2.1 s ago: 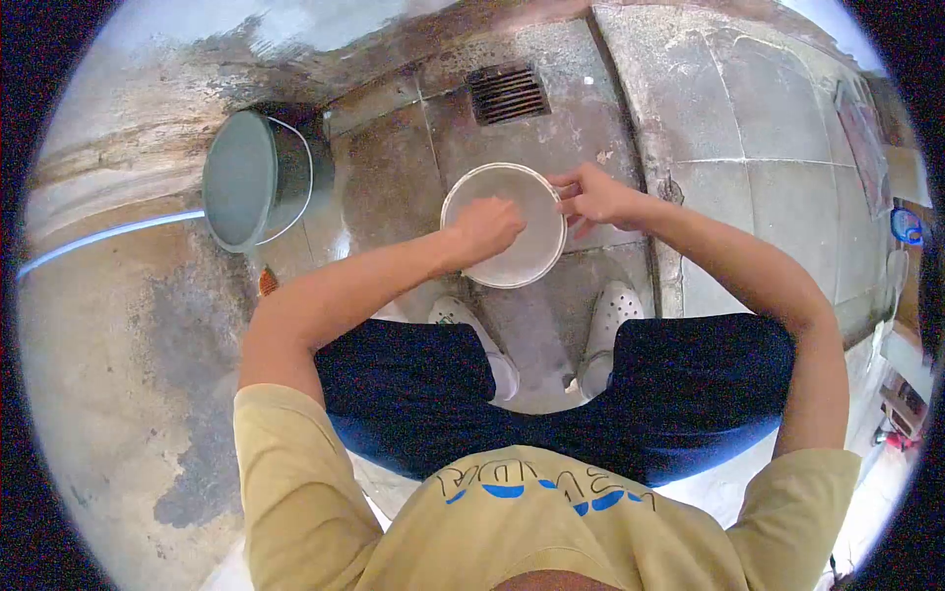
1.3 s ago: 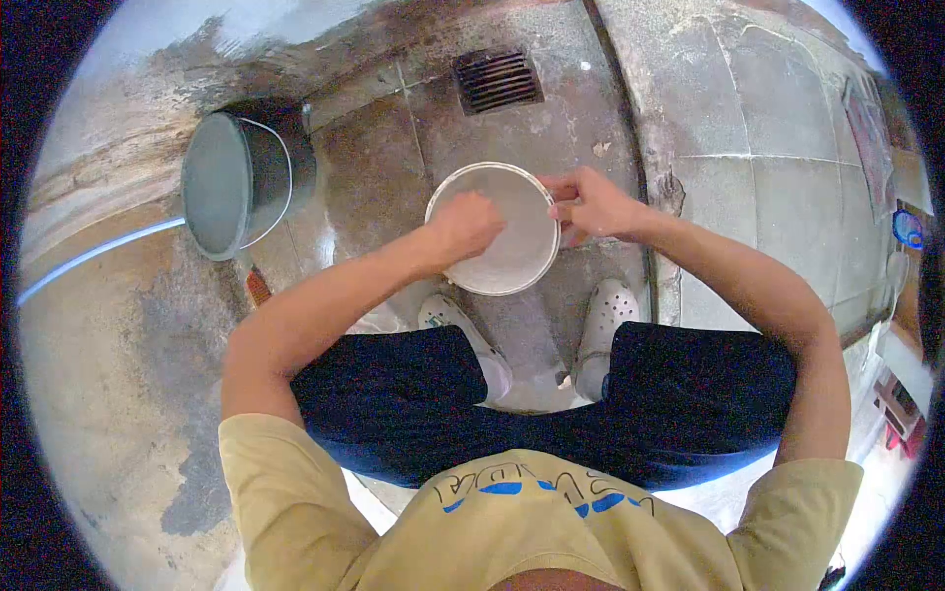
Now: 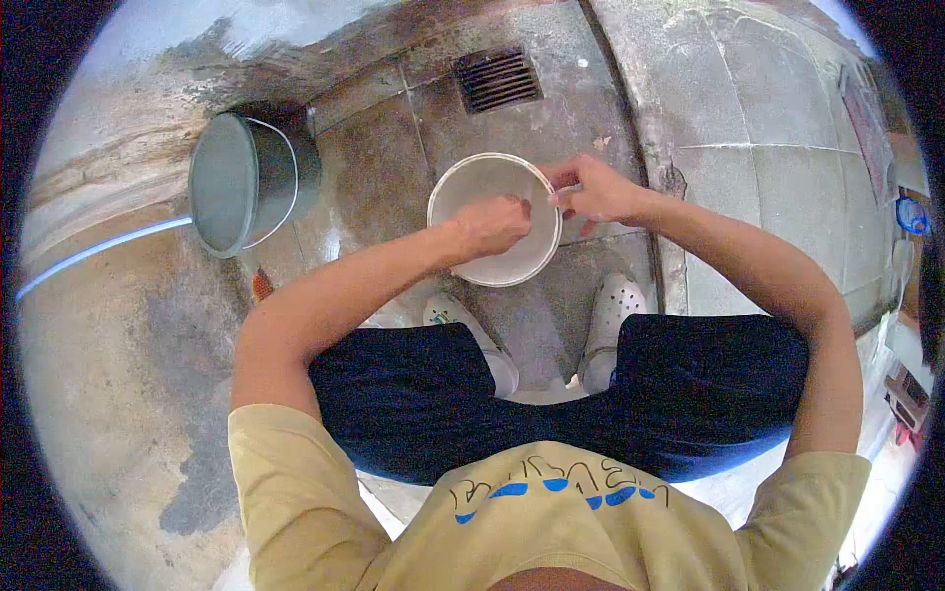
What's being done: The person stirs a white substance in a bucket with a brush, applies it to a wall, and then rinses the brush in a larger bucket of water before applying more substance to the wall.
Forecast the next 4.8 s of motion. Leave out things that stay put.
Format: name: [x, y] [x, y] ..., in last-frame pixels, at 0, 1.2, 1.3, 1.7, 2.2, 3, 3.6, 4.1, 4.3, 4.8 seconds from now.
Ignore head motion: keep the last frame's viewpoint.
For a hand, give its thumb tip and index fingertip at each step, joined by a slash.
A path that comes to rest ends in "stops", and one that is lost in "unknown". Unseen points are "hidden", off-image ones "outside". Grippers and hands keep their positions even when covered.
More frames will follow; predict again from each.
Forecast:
left hand: [507, 222]/[515, 208] [507, 209]/[498, 212] [509, 214]/[501, 214] [518, 232]/[517, 225] [485, 248]/[489, 244] [492, 208]/[492, 205] [513, 218]/[508, 211] [501, 238]/[504, 234] [499, 243]/[501, 241] [494, 205]/[488, 208]

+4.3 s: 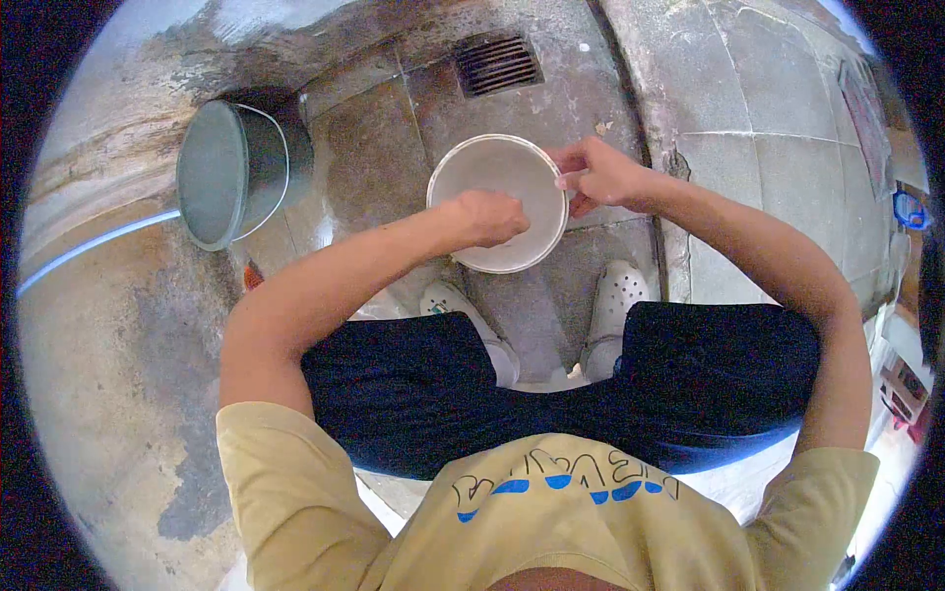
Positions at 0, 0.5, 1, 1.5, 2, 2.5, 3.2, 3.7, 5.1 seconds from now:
left hand: [502, 228]/[503, 226] [496, 189]/[490, 192] [513, 200]/[507, 202] [508, 224]/[509, 219] [492, 203]/[488, 203] [505, 188]/[494, 193] [510, 203]/[505, 200] [497, 222]/[495, 224] [494, 222]/[491, 213]

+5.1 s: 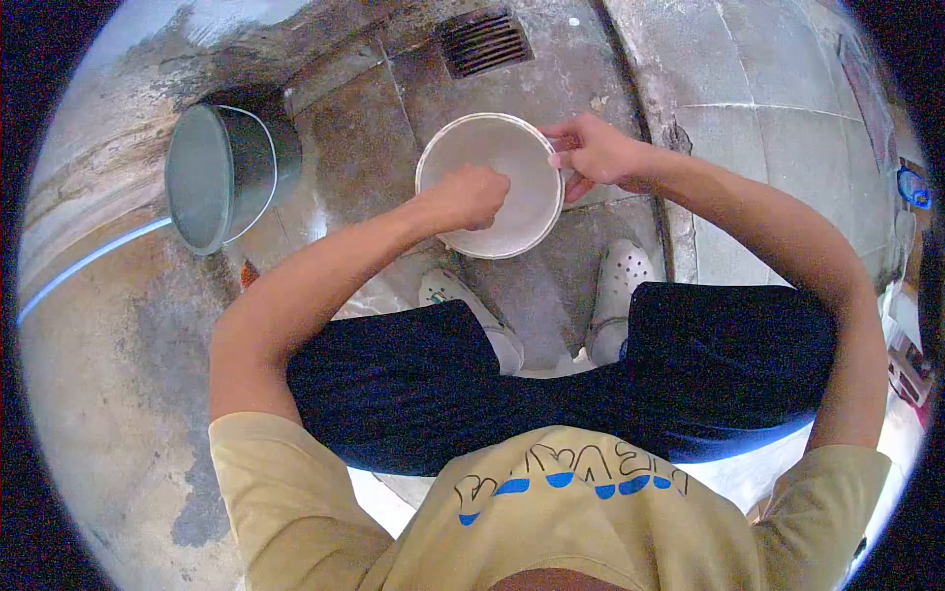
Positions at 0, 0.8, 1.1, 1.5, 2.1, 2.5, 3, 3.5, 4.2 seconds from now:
paint-coated flat brush: hidden [497, 188] [481, 162] [460, 165] [456, 163] [495, 168] [523, 187] [519, 172] [513, 150]
left hand: [488, 205]/[485, 196] [479, 198]/[473, 190] [448, 176]/[447, 167] [417, 168]/[413, 157] [415, 165]/[410, 150] [477, 197]/[470, 194] [511, 199]/[507, 200] [487, 217]/[488, 209] [499, 171]/[495, 171]

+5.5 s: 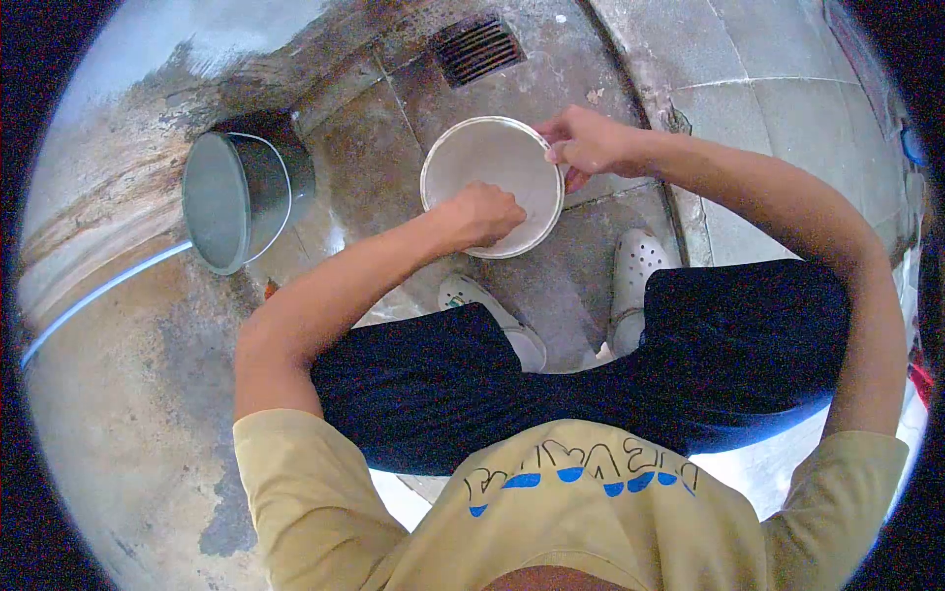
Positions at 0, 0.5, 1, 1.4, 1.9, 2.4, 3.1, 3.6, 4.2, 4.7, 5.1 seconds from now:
paint-coated flat brush: hidden hidden [517, 161] [531, 186] [519, 167] [507, 148] [505, 161] hidden hidden hidden [496, 151]
left hand: [497, 222]/[495, 219] [483, 189]/[478, 188] [512, 182]/[505, 181] [516, 204]/[510, 205] [495, 206]/[489, 207] [499, 169]/[495, 171] [511, 187]/[500, 195] [518, 206]/[514, 193] [508, 197]/[501, 200] [503, 187]/[499, 181] [490, 176]/[489, 166]

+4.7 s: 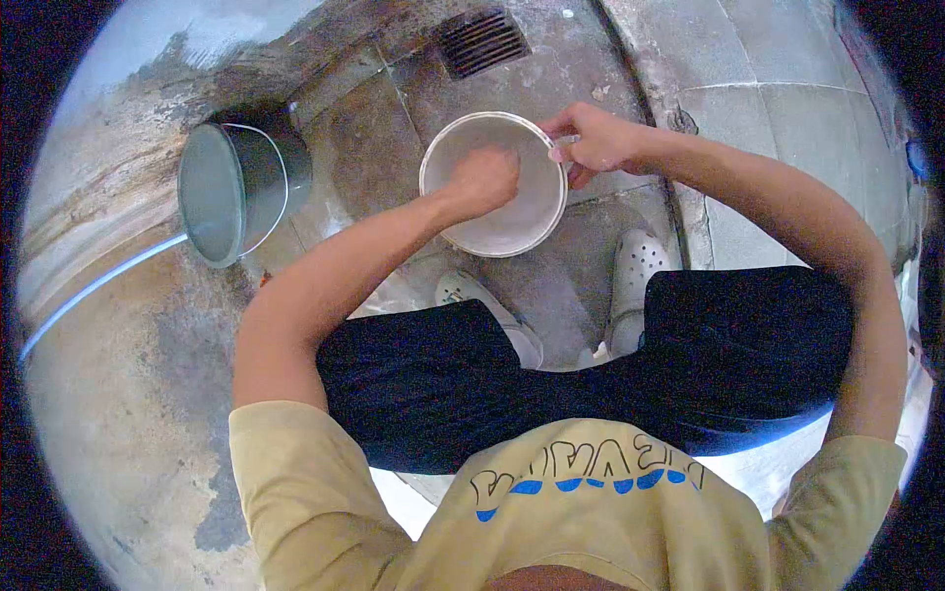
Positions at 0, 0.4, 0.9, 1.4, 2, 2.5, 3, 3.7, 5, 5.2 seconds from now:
paint-coated flat brush: hidden [499, 147] [509, 153] [529, 180] hidden hidden [503, 159] [457, 188] [467, 180] [511, 168]
left hand: [505, 184]/[500, 177] [492, 172]/[491, 162] [504, 178]/[492, 166] [523, 197]/[516, 183] [501, 197]/[498, 199] [515, 203]/[517, 193] [509, 174]/[499, 170] [412, 198]/[410, 193] [425, 186]/[420, 183] [493, 195]/[488, 191]

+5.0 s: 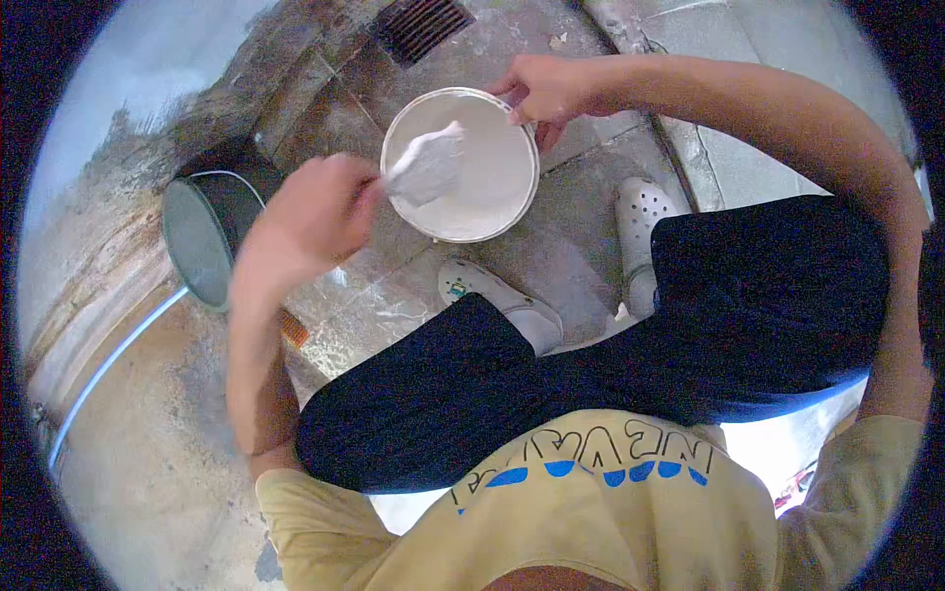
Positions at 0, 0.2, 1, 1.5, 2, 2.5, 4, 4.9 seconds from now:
paint-coated flat brush: [416, 168] [469, 142] [485, 198] [491, 171] [497, 141] [492, 196] [502, 181] hidden
left hand: [372, 187]/[369, 185] [457, 176]/[452, 173] [469, 191]/[468, 190] [471, 145]/[466, 151] [488, 163]/[487, 166] [463, 195]/[462, 193] [477, 196]/[478, 193] [474, 144]/[470, 148]
right hand: [515, 119]/[476, 104] [517, 119]/[480, 105] [519, 117]/[481, 110] [516, 118]/[479, 112] [512, 116]/[484, 115] [514, 116]/[483, 110] [504, 134]/[480, 125] [513, 134]/[482, 128]

